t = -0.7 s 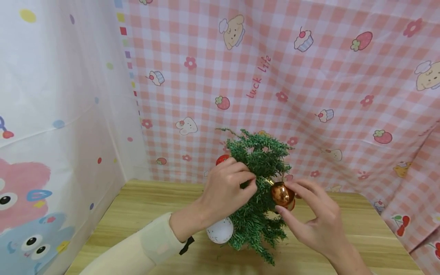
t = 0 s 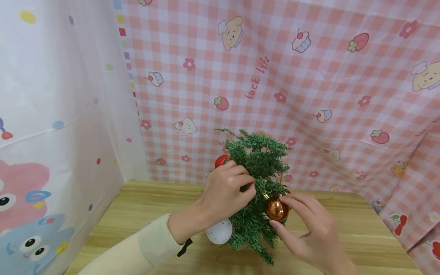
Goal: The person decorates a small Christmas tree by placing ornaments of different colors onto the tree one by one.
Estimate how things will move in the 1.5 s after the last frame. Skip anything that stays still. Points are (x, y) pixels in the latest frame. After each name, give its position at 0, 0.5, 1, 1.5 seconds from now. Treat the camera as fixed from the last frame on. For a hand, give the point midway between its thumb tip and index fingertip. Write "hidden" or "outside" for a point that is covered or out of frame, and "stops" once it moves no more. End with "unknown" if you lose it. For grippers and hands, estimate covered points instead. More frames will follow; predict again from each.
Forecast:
shiny orange-gold ball ornament: (276, 209) (269, 215) (260, 212) (260, 213)
left hand: (252, 181) (252, 183) (252, 184) (240, 179)
right hand: (273, 208) (265, 212) (261, 212) (279, 205)

